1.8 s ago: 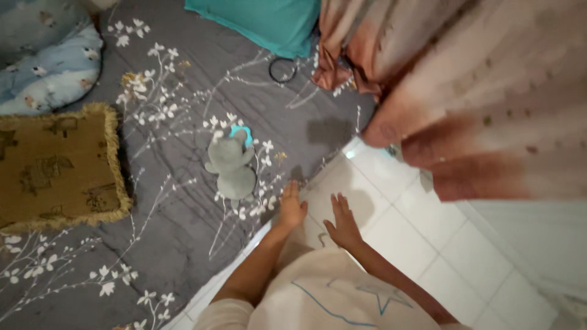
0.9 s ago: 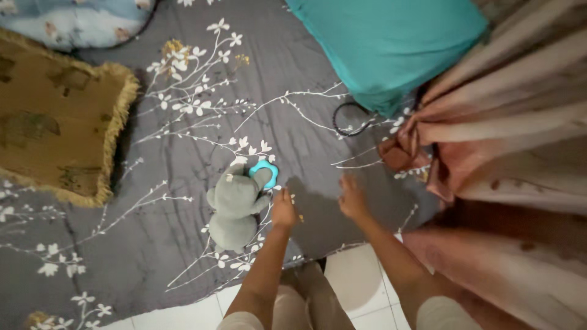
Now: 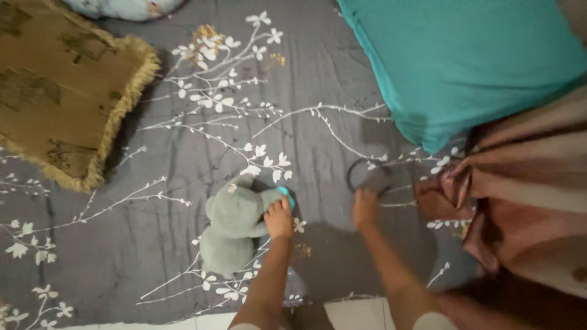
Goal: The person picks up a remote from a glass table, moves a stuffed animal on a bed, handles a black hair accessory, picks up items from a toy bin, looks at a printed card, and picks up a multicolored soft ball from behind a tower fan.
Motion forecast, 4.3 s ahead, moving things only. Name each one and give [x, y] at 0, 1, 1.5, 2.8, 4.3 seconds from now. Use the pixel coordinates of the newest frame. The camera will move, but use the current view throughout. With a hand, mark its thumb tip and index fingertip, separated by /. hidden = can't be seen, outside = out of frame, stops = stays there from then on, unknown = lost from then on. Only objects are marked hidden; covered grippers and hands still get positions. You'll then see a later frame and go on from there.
turquoise flower-shaped ring toy: [281, 199] [312, 306] outside outside outside
black wavy headband: [367, 177] [340, 301] outside outside outside
left hand: [289, 211]/[285, 197] [306, 309]/[302, 304] outside outside outside
right hand: [358, 198]/[359, 191] outside outside outside outside

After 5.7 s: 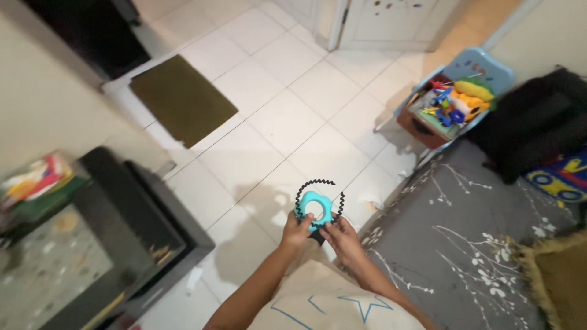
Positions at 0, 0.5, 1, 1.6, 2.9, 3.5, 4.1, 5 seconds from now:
turquoise flower-shaped ring toy: [314, 208] [371, 147] [404, 115] [437, 107] [464, 93] stops
black wavy headband: [319, 202] [378, 138] [409, 107] [441, 99] [463, 89] [447, 114] stops
left hand: [312, 213]/[307, 211] [369, 147]/[364, 147] [403, 111]/[396, 114] [426, 108]/[423, 108] [450, 86]/[448, 86] [444, 102]/[445, 101] [449, 97]/[453, 94] [472, 96]/[490, 92]
right hand: [329, 225]/[329, 215] [384, 157]/[385, 152] [414, 121]/[415, 123] [444, 103]/[447, 107] [467, 99]/[472, 101] [437, 128]/[438, 134] [448, 117]/[457, 120] [472, 99]/[490, 107]

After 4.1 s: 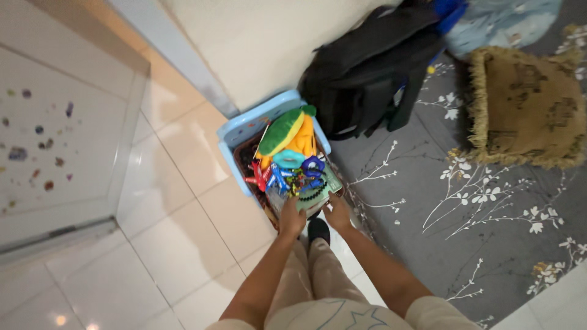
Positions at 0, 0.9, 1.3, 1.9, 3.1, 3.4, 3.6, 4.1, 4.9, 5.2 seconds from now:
left hand: [303, 208]/[296, 194] [361, 260]/[364, 232] [397, 318]/[410, 289] outside outside outside outside outside outside outside
right hand: [324, 206]/[330, 191] [364, 258]/[388, 244] [403, 321]/[435, 318] outside outside outside outside outside outside outside

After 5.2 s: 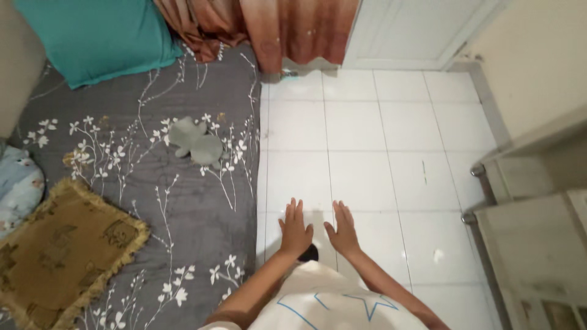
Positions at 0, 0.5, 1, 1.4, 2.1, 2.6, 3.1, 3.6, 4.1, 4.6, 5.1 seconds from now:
printed group photo card: [290, 73] [290, 73] [290, 73] [290, 73] [290, 73] [290, 73] [296, 77] [297, 80] [298, 88] [310, 75] [324, 40]
left hand: [310, 227]/[299, 202] [305, 147]/[294, 129] [288, 81]/[279, 65] [293, 54]/[282, 40] [288, 63]/[282, 54] [288, 82]/[282, 74] [287, 82]/[281, 75] [287, 81]/[282, 74] [290, 88]/[284, 81] [301, 70]/[298, 62] [315, 39]/[312, 31]
right hand: [326, 224]/[336, 203] [320, 152]/[327, 135] [302, 81]/[310, 67] [310, 57]/[315, 49] [300, 68]/[305, 68] [297, 87]/[301, 89] [293, 79]/[302, 76] [296, 81]/[301, 81] [307, 90]/[310, 89] [319, 75]/[322, 74] [335, 40]/[337, 39]

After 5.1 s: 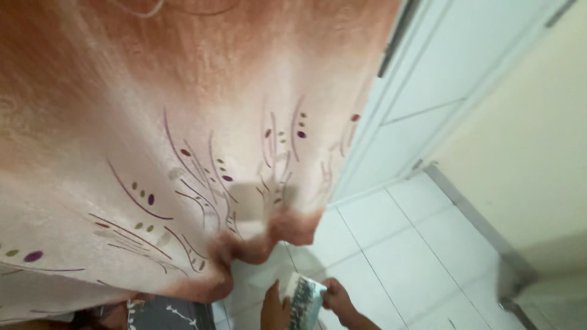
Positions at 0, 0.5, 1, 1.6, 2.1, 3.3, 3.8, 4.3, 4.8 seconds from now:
printed group photo card: [304, 302] outside outside outside outside hidden hidden hidden outside
left hand: [287, 299]/[276, 281] outside/[305, 328] outside outside outside outside outside outside outside
right hand: [320, 292]/[321, 287] outside outside outside outside unknown

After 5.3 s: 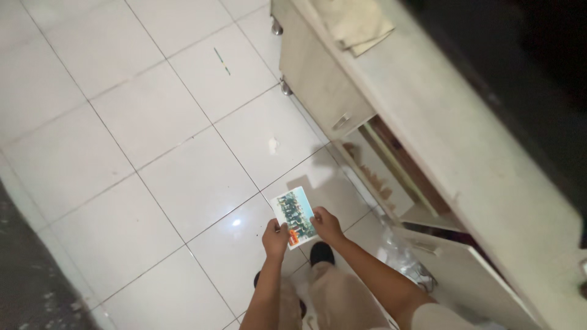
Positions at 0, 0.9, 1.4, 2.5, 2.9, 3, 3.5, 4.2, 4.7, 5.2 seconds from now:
printed group photo card: [294, 217] [285, 203] [288, 201] [301, 194] [297, 192] [296, 192] [294, 191] [274, 185] [264, 205] [258, 278]
small green toy: hidden hidden hidden hidden hidden hidden [329, 163] [278, 191] [268, 223] [268, 300]
left hand: [285, 225]/[282, 225] [279, 210]/[277, 209] [283, 207]/[282, 206] [295, 199]/[295, 196] [291, 199]/[290, 198] [291, 198]/[290, 198] [288, 197]/[288, 199] [274, 194]/[273, 191] [259, 219]/[257, 214] [253, 300]/[247, 289]
right hand: [311, 219]/[314, 213] [295, 208]/[297, 195] [303, 205]/[307, 192] [342, 171]/[356, 162] [350, 154]/[357, 149] [350, 153]/[357, 148] [324, 165]/[332, 156] [279, 195]/[276, 183] [269, 231]/[262, 211] [274, 313]/[258, 289]

